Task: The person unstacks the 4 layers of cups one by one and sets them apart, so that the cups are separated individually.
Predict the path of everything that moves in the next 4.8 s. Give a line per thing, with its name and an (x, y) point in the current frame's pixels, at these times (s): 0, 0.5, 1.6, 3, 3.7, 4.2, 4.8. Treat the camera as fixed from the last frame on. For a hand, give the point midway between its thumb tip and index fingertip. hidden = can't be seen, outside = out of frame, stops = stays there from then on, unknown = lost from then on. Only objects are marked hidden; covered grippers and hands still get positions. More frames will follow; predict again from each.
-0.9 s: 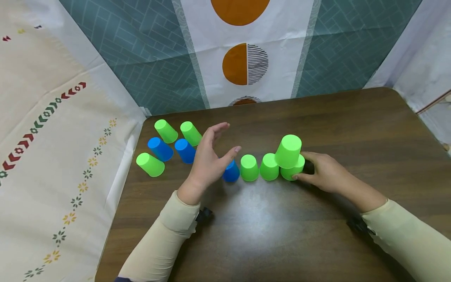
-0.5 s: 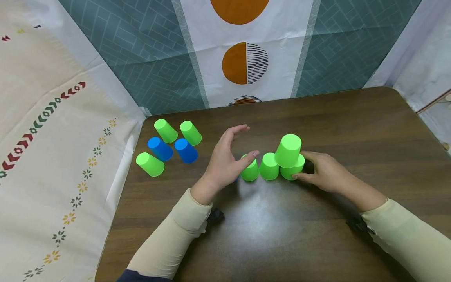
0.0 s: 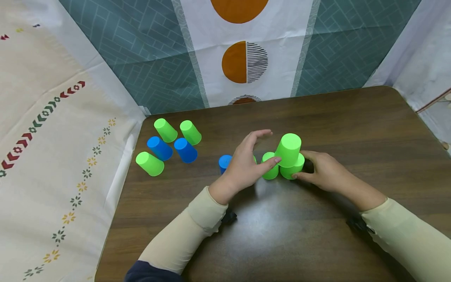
green plastic cup: (288, 150) (288, 149) (261, 137) (182, 151) (172, 160) stops
left hand: (273, 145) (287, 149) (259, 138) (179, 151) (168, 162) stops

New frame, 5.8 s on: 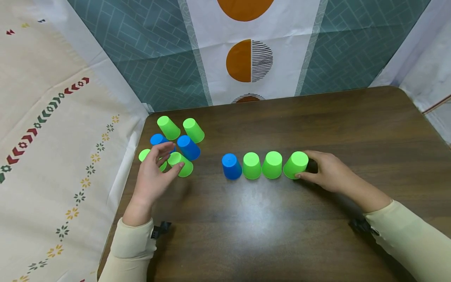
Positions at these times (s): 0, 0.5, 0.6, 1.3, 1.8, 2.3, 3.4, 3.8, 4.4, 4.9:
blue plastic cup: (231, 166) (231, 166) (231, 166) (232, 166) (232, 167) (231, 168) (196, 158) (177, 158) (153, 163) (144, 170)
left hand: (175, 154) (201, 156) (207, 157) (229, 164) (228, 165) (228, 165) (189, 154) (168, 154) (142, 159) (134, 165)

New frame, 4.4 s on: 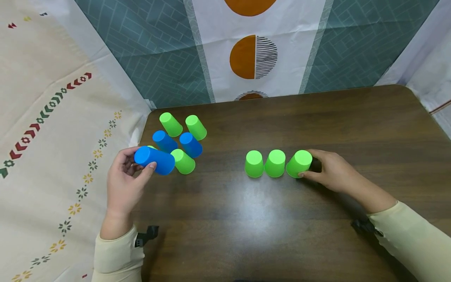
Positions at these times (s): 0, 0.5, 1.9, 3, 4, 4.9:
blue plastic cup: (155, 161) (146, 167) (151, 175) (142, 177) stops
left hand: (144, 156) (136, 162) (143, 171) (179, 149) (245, 159) (252, 163)

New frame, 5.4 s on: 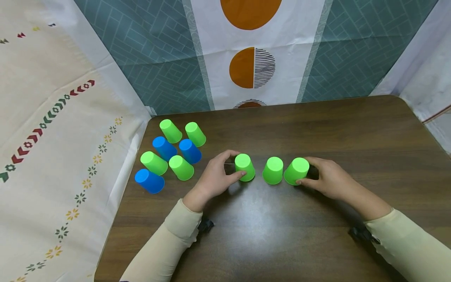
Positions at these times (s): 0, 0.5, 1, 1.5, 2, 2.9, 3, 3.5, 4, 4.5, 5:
green plastic cup: (245, 167) (238, 165) (227, 164) (212, 170) (200, 180) (176, 187) stops
left hand: (242, 165) (234, 162) (223, 162) (207, 168) (194, 177) (169, 185) (168, 185) (167, 185) (165, 176) (203, 163) (245, 168)

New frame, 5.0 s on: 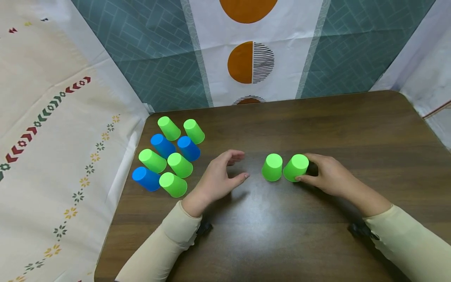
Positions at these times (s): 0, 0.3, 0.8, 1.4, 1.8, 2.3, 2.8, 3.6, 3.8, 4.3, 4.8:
green plastic cup: (272, 167) (272, 167) (272, 167) (268, 162) (251, 148) (230, 138) (220, 137) stops
green plastic cup: (296, 168) (296, 168) (296, 168) (296, 168) (296, 168) (296, 168) (296, 168) (296, 168) (295, 168) (287, 162) (262, 149)
left hand: (244, 165) (258, 167) (271, 166) (270, 162) (251, 145) (229, 135) (217, 134) stops
right hand: (296, 170) (296, 171) (295, 170) (296, 170) (295, 169) (296, 170) (296, 170) (296, 170) (296, 170) (287, 165) (262, 152)

